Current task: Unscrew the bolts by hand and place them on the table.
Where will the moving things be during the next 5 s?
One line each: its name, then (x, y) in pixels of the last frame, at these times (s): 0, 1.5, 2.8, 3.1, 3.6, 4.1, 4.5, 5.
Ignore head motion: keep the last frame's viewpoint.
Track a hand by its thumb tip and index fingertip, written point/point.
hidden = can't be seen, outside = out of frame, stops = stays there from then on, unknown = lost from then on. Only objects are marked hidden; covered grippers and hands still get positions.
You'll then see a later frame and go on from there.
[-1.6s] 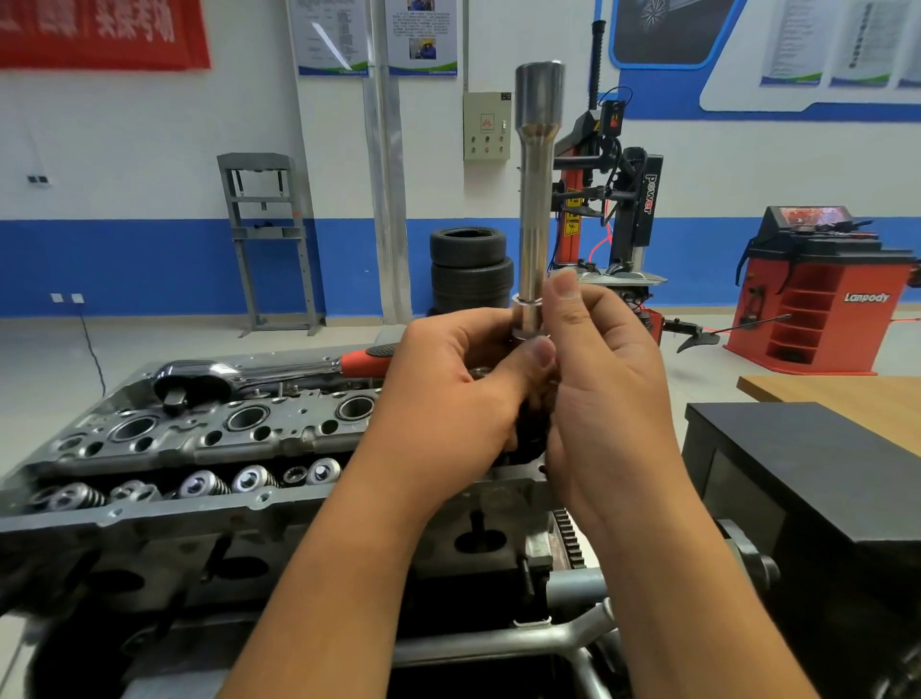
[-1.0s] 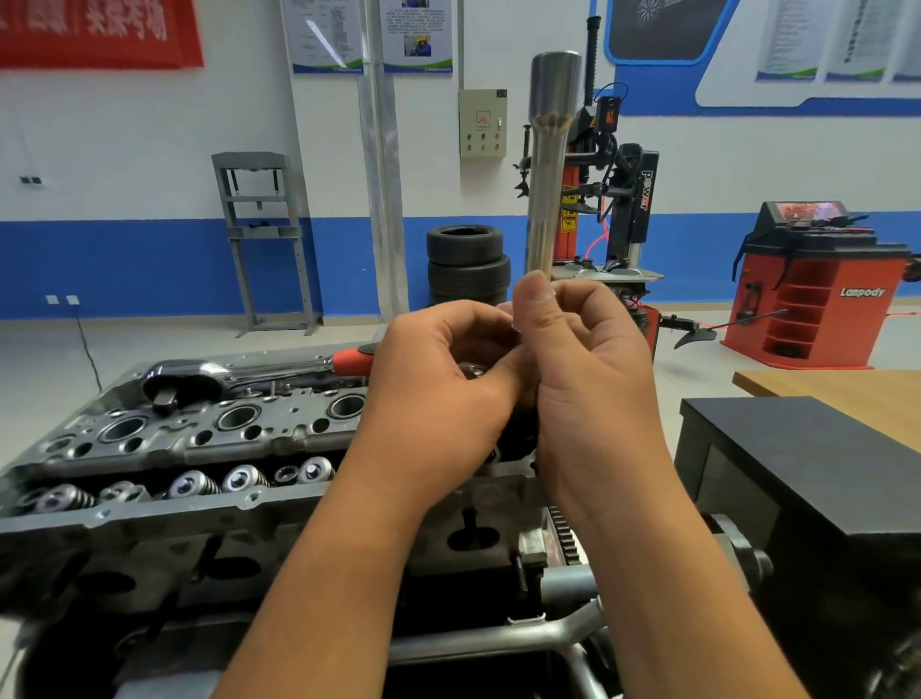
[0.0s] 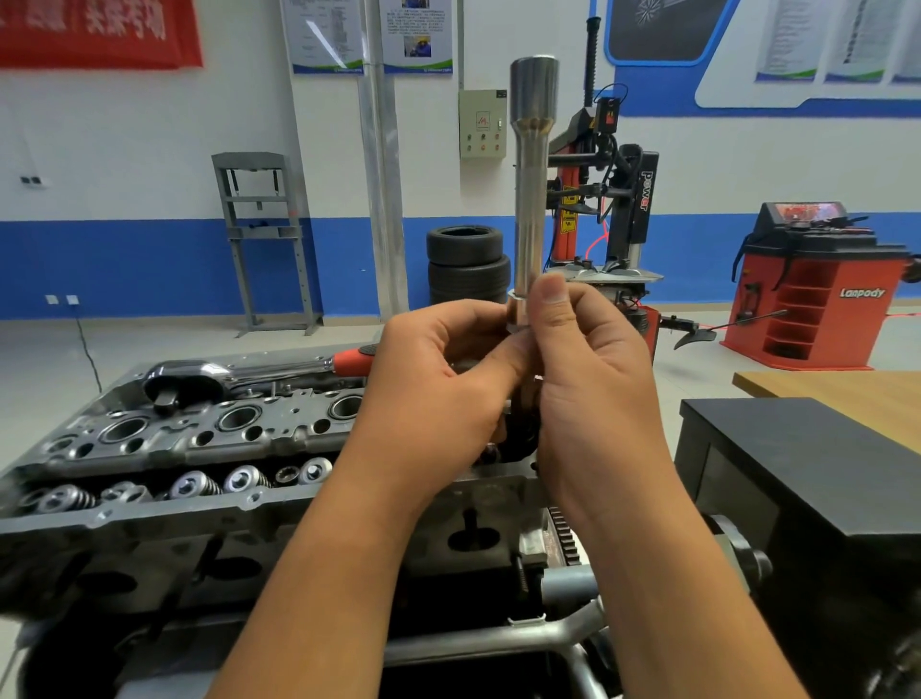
left hand: (531, 341)/(539, 325) (535, 341)/(545, 318) (524, 337)/(549, 325) (532, 348)/(532, 325) (539, 358)/(542, 324) (540, 374)/(539, 334) (536, 345)/(556, 329) (526, 338)/(545, 322)
right hand: (546, 278)/(504, 319) (537, 277)/(506, 312) (545, 281)/(505, 317) (525, 284)/(515, 313) (530, 278)/(515, 313) (524, 282)/(509, 312) (532, 271)/(513, 308) (530, 286)/(508, 308)

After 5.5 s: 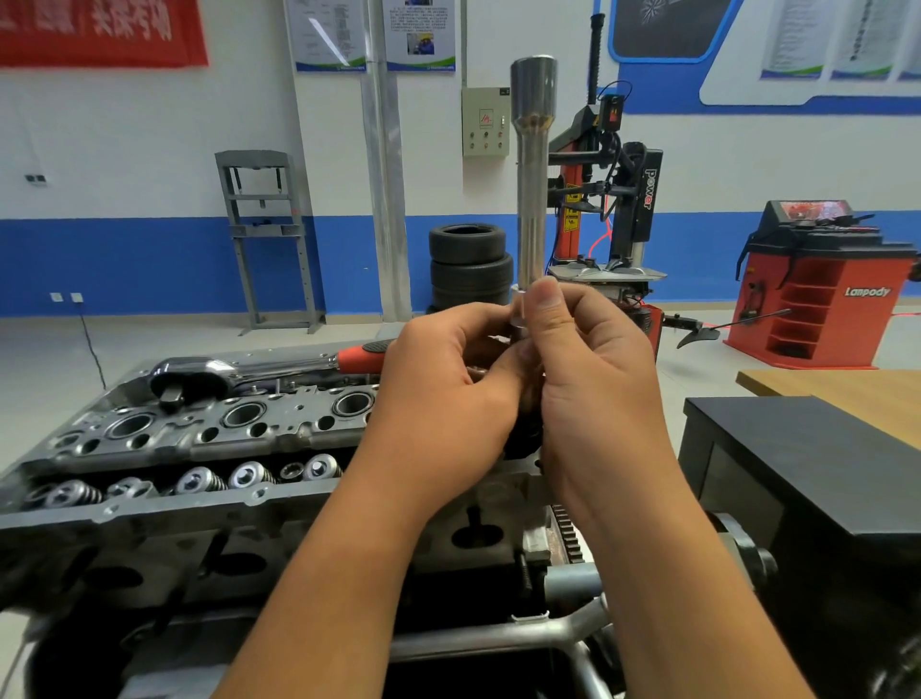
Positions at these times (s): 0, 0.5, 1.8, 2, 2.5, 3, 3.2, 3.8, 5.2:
chrome extension bar with bit socket: (531, 235) (537, 234) (534, 233) (537, 233) (544, 233) (537, 232) (540, 234) (510, 235) (529, 234)
left hand: (537, 342)/(550, 316) (538, 345)/(560, 321) (539, 340)/(561, 322) (545, 352)/(542, 329) (541, 344)/(551, 325) (534, 338)/(546, 320) (534, 338)/(533, 327) (534, 341)/(556, 315) (532, 342)/(553, 317)
right hand: (532, 276)/(508, 310) (531, 277)/(509, 313) (549, 275)/(505, 314) (526, 281)/(521, 308) (530, 277)/(523, 312) (553, 276)/(502, 307) (529, 280)/(527, 307) (529, 279)/(510, 309) (524, 280)/(511, 310)

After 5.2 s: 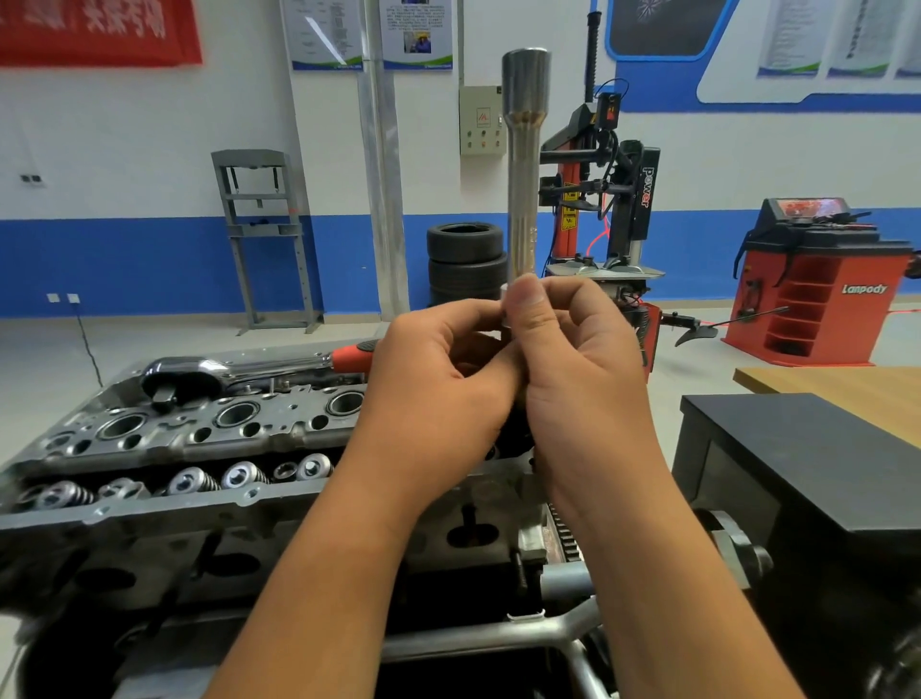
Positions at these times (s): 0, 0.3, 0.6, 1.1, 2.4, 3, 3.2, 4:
right hand: (517, 277)/(505, 307) (515, 275)/(515, 305) (525, 275)/(495, 307) (528, 273)/(497, 309) (515, 281)/(509, 301) (538, 274)/(504, 311) (526, 275)/(510, 304) (530, 278)/(501, 305)

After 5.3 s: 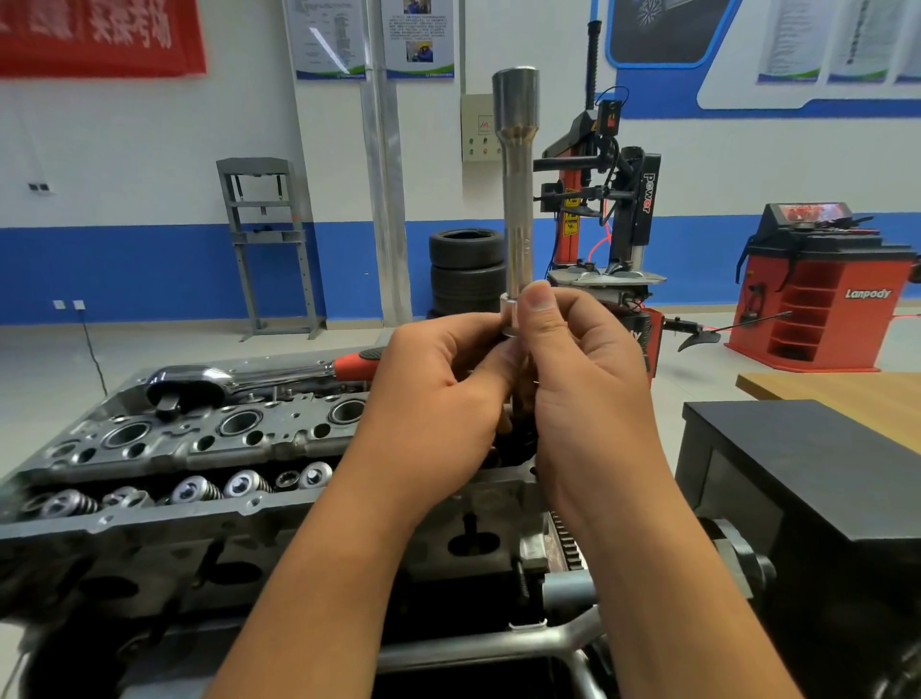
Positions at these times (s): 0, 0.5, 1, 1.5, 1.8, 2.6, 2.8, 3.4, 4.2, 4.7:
left hand: (521, 341)/(548, 322) (530, 351)/(538, 330) (527, 353)/(536, 327) (530, 356)/(529, 336) (531, 352)/(535, 335) (533, 346)/(538, 323) (528, 346)/(540, 321) (516, 346)/(537, 321) (521, 344)/(545, 318) (521, 341)/(546, 318)

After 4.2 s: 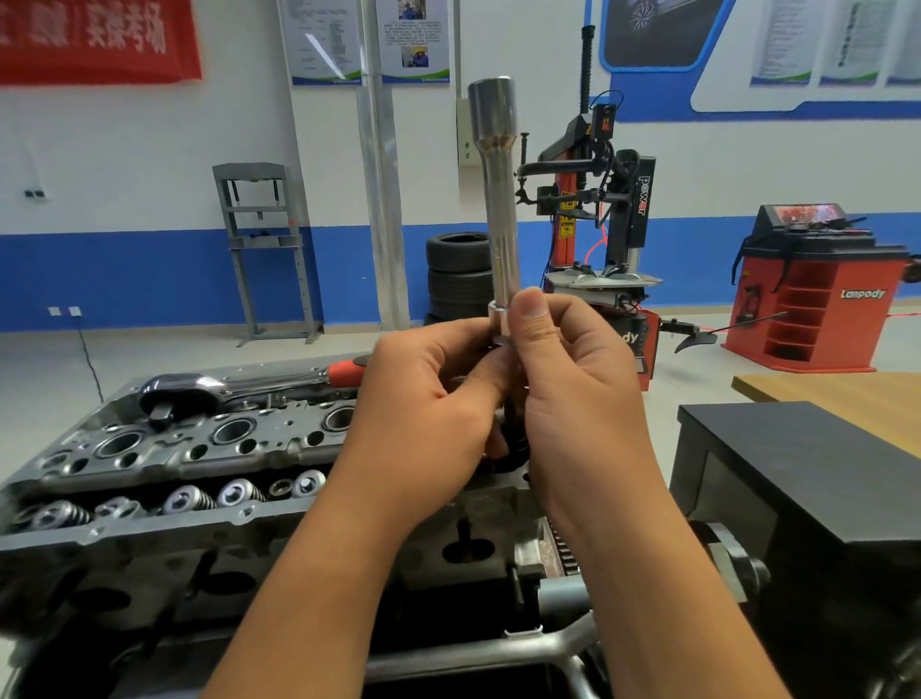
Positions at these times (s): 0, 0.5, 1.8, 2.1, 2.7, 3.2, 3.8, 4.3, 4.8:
chrome extension bar with bit socket: (504, 252) (520, 250) (517, 252) (524, 254) (498, 251) (501, 257) (530, 251) (528, 267) (530, 266)
left hand: (513, 350)/(537, 324) (513, 347)/(537, 324) (526, 362)/(538, 326) (532, 381)/(548, 338) (533, 394)/(535, 359) (527, 382)/(539, 369) (528, 386)/(541, 378) (542, 381)/(536, 378) (535, 380)/(549, 378)
right hand: (524, 291)/(490, 325) (517, 287)/(503, 323) (531, 286)/(493, 319) (530, 284)/(489, 325) (509, 282)/(488, 322) (508, 262)/(495, 299) (505, 274)/(518, 285) (502, 259)/(517, 279) (515, 237)/(498, 276)

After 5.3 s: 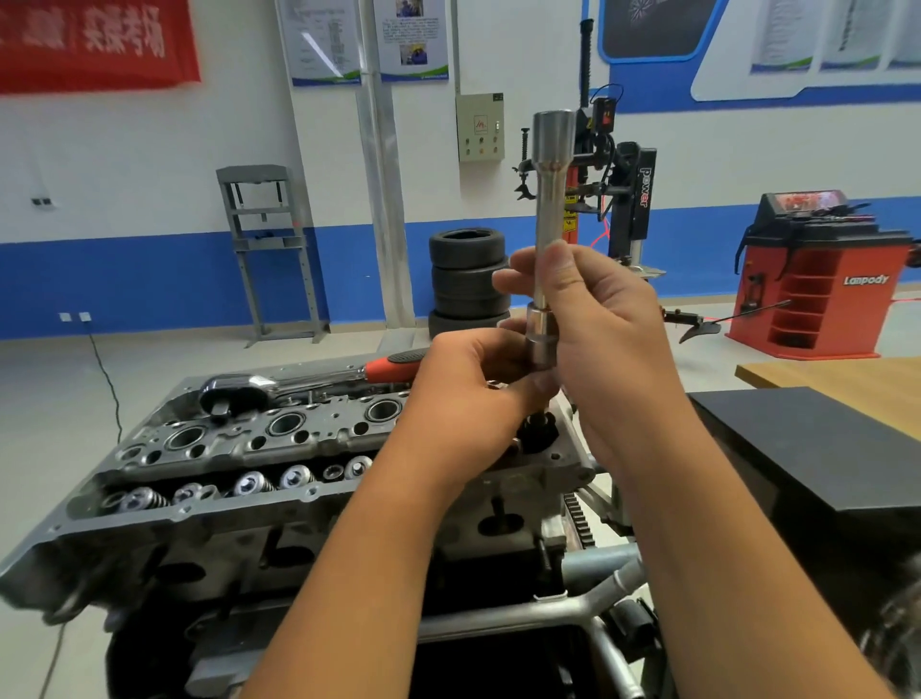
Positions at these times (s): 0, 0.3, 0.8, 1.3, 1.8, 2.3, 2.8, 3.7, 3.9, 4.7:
chrome extension bar with bit socket: (545, 270) (547, 271) (544, 273) (557, 274) (536, 273) (529, 268) (527, 269) (523, 272) (537, 270) (529, 274)
left hand: (555, 379)/(562, 362) (552, 376)/(568, 366) (559, 377)/(555, 360) (563, 387)/(549, 376) (536, 385)/(561, 367) (542, 373)/(564, 360) (543, 374)/(568, 355) (538, 379)/(561, 376) (540, 375)/(565, 364) (552, 375)/(552, 364)
right hand: (542, 241)/(517, 264) (545, 245)/(529, 275) (537, 260)/(528, 279) (512, 271)/(534, 287) (515, 261)/(516, 292) (537, 248)/(507, 290) (525, 251)/(515, 280) (496, 276)/(527, 294) (519, 263)/(519, 284) (514, 262)/(513, 292)

